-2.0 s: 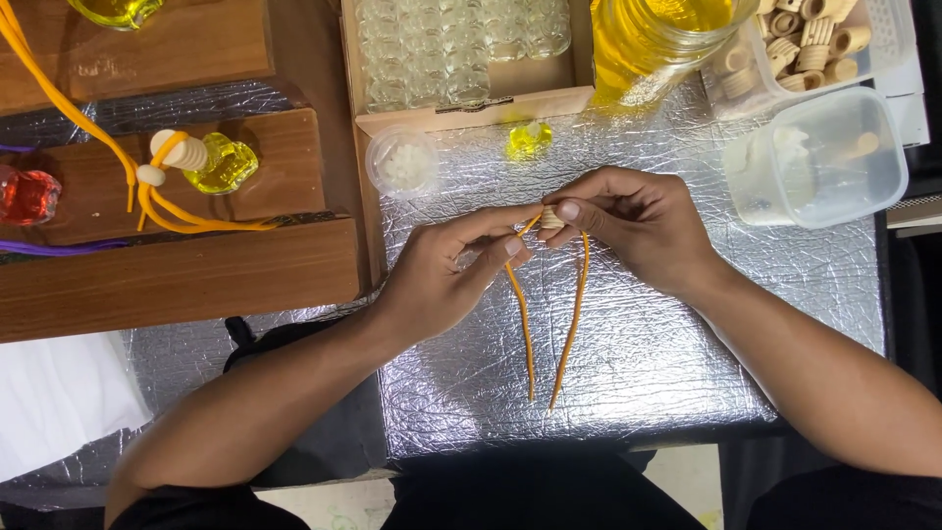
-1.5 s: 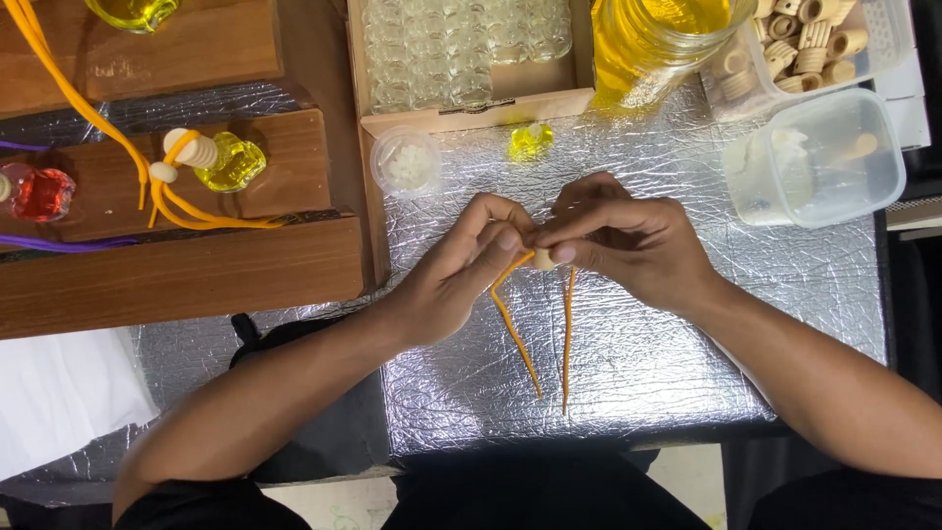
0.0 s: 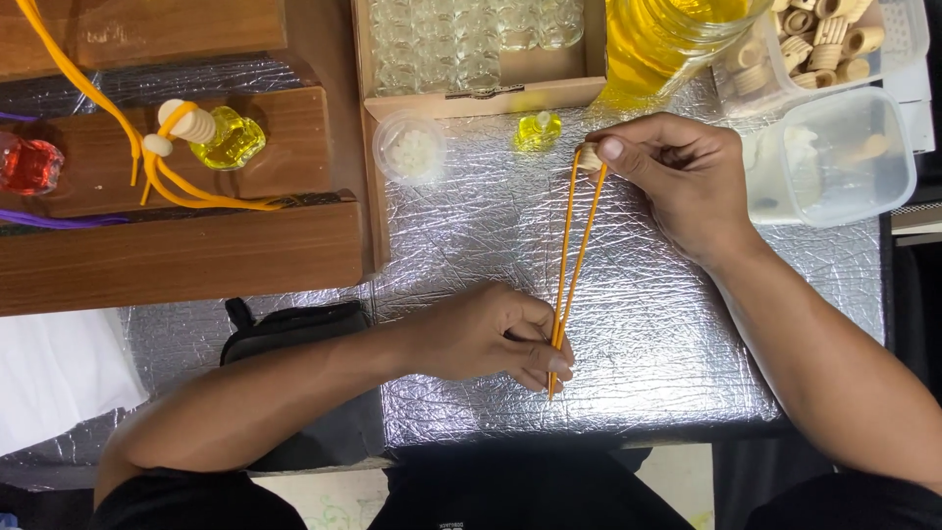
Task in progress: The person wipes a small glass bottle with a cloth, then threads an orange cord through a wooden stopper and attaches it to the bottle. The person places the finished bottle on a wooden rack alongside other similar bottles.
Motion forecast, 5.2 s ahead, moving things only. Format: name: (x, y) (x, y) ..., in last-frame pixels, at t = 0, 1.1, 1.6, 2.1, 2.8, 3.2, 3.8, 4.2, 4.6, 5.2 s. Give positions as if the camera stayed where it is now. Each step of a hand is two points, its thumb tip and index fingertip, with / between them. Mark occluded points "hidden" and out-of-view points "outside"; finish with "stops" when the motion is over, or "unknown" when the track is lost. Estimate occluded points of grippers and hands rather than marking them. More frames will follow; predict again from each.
orange cord: (583, 250) (580, 252) (579, 252) (581, 284) (574, 293) (573, 291) (569, 300) (557, 311) (553, 297) (580, 261)
ribbed wooden stopper: (590, 156) (585, 162) (582, 163) (562, 209) (546, 225) (546, 222) (548, 245) (563, 260) (558, 235) (582, 167)
left hand: (567, 370)/(557, 372) (569, 376)/(561, 378) (566, 377)/(559, 377) (526, 249)/(528, 274) (525, 236)/(537, 219) (524, 237)/(537, 216) (521, 225)/(526, 218) (544, 258)/(563, 248) (555, 299)/(576, 298) (569, 366)/(572, 358)
right hand: (592, 141)/(590, 131) (580, 140)/(575, 138) (577, 144)/(574, 142) (566, 201)/(558, 195) (557, 216)/(547, 214) (556, 212)/(543, 210) (553, 236)/(541, 229) (572, 250)/(556, 240) (571, 224)/(559, 217) (593, 150)/(590, 147)

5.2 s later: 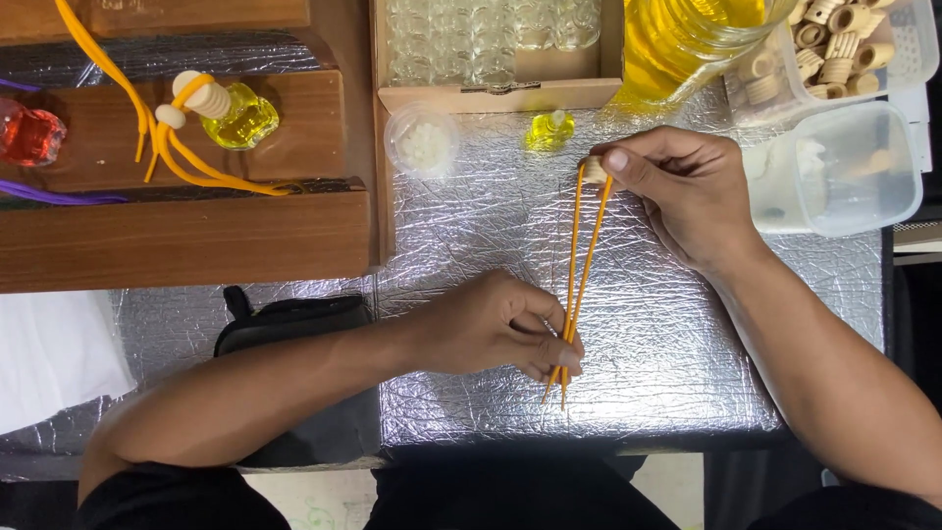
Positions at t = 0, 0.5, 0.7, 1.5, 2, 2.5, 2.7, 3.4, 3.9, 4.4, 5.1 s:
orange cord: (589, 262) (588, 267) (588, 267) (590, 264) (589, 224) (588, 224) (586, 224) (584, 225) (596, 216) (598, 211) (573, 242)
ribbed wooden stopper: (593, 169) (593, 169) (591, 172) (594, 171) (601, 163) (596, 169) (595, 170) (594, 169) (606, 153) (583, 184) (567, 212)
small glass bottle of yellow liquid: (549, 131) (549, 131) (549, 131) (549, 131) (549, 131) (549, 131) (549, 131) (539, 129) (519, 133) (565, 223) (551, 227)
left hand: (577, 366)/(578, 360) (574, 391)/(571, 385) (572, 396)/(568, 394) (573, 394)/(560, 394) (541, 212)/(507, 190) (553, 203)/(555, 155) (553, 203)/(548, 162) (559, 204)/(549, 142) (534, 196)/(534, 158) (554, 250)/(549, 241) (553, 250)/(552, 221)
right hand: (606, 153)/(602, 150) (606, 150)/(602, 148) (601, 152)/(595, 149) (601, 153)/(592, 148) (610, 150)/(604, 144) (607, 160)/(598, 157) (608, 162)/(598, 158) (608, 160)/(601, 153) (619, 148)/(614, 136) (594, 190)/(589, 168) (581, 224)/(575, 197)

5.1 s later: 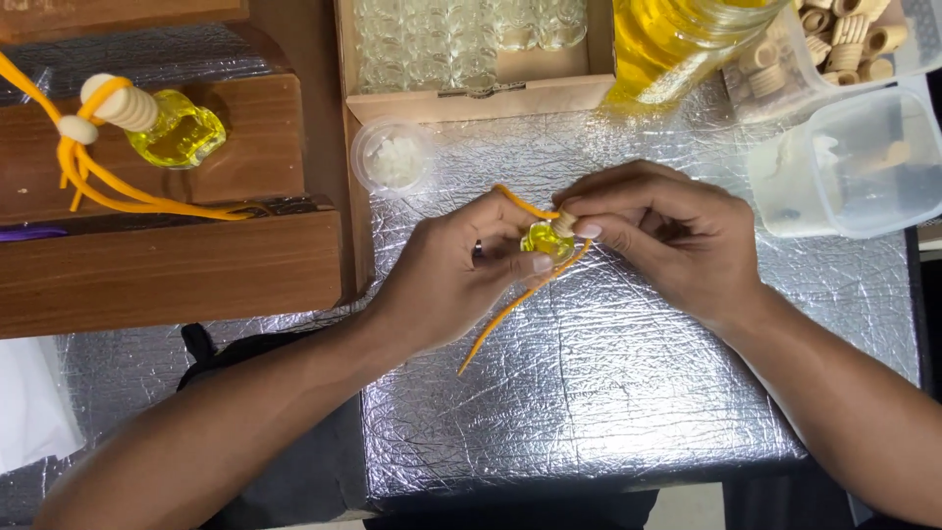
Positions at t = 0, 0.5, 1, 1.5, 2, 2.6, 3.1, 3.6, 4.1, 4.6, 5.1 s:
orange cord: (574, 259) (531, 215) (534, 208) (561, 267) (558, 270) (551, 273) (553, 272) (562, 286) (535, 231) stops
ribbed wooden stopper: (565, 225) (568, 226) (567, 222) (576, 214) (570, 216) (571, 215) (566, 222) (569, 236) (564, 247) (570, 251) (573, 245)
small glass bottle of yellow liquid: (548, 243) (546, 246) (543, 246) (552, 237) (547, 241) (546, 239) (541, 243) (545, 259) (537, 266) (541, 267) (533, 256)
left hand: (552, 269)/(549, 236) (534, 247)/(554, 227) (530, 249)/(549, 230) (533, 246)/(546, 216) (531, 244)/(538, 241) (527, 238)/(552, 219) (543, 274)/(531, 229) (540, 272)/(565, 244) (559, 303)/(530, 256) (554, 295)/(550, 271) (545, 281)/(559, 249)
right hand: (582, 238)/(574, 208) (585, 244)/(576, 209) (583, 245)/(580, 206) (588, 239)/(591, 199) (585, 240)/(584, 203) (584, 241)/(586, 202) (581, 246)/(583, 208) (575, 255)/(556, 208) (568, 270)/(557, 231) (573, 273)/(563, 237) (583, 263)/(564, 229)

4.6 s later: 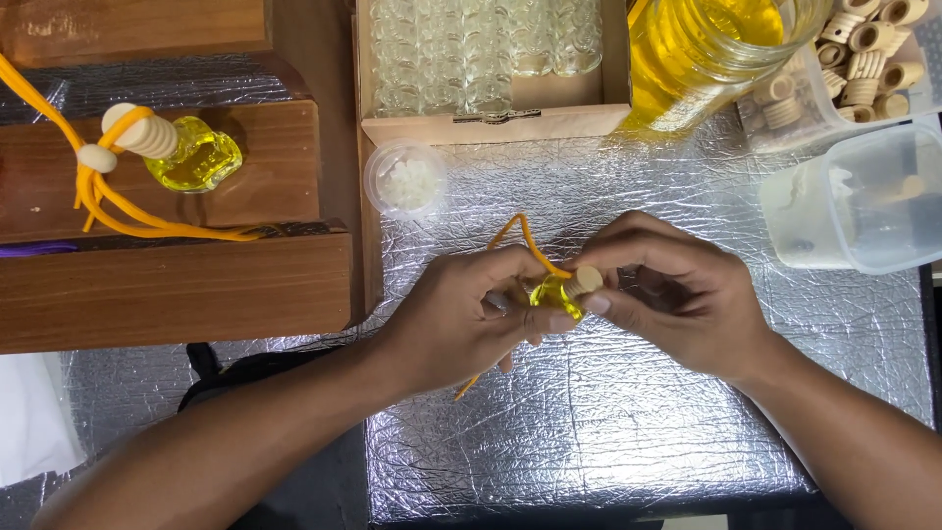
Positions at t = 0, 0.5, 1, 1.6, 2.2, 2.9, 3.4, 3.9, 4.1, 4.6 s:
orange cord: (548, 264) (549, 257) (550, 275) (547, 296) (564, 330) (597, 274) (646, 228) (557, 270) stops
ribbed wooden stopper: (584, 280) (587, 274) (593, 293) (590, 312) (581, 271) (612, 192) stops
small glass bottle of yellow liquid: (555, 296) (548, 286) (556, 305) (559, 327) (552, 285) (592, 210) stops
left hand: (568, 326)/(563, 299) (561, 314)/(573, 278) (564, 348)/(576, 290) (575, 367)/(575, 311) (567, 325)/(577, 267) (498, 303)/(524, 301) (500, 289)/(521, 300) (527, 279)/(536, 271) (535, 276)/(548, 263) (547, 291)/(558, 274)
right hand: (587, 302)/(578, 266) (597, 292)/(578, 258) (593, 318)/(583, 270) (592, 341)/(575, 292) (586, 296)/(574, 251) (612, 249)/(628, 201) (573, 329)/(560, 313) (588, 290)/(587, 283) (580, 295)/(577, 283) (561, 312)/(567, 299)

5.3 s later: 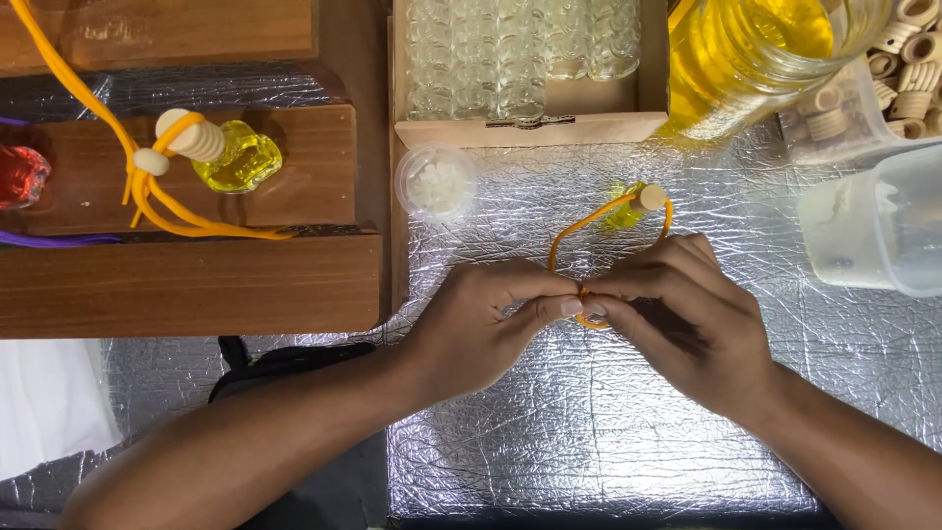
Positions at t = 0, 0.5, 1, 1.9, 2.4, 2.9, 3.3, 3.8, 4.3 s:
orange cord: (556, 250) (555, 246) (562, 245) (650, 283) (649, 278) (646, 283) (634, 296) (567, 251) (571, 244)
small wooden bead: hidden hidden hidden hidden hidden hidden (664, 255) (650, 256) (625, 273)
left hand: (577, 308)/(591, 301) (581, 318)/(570, 328) (588, 324)/(606, 310) (577, 325)/(592, 306) (573, 322)/(588, 302) (579, 322)/(591, 303) (585, 330)/(597, 317) (573, 316)/(601, 315) (591, 324)/(599, 323)
right hand: (596, 313)/(593, 286) (596, 315)/(593, 297) (602, 319)/(605, 299) outside (883, 7)/(888, 38) unknown

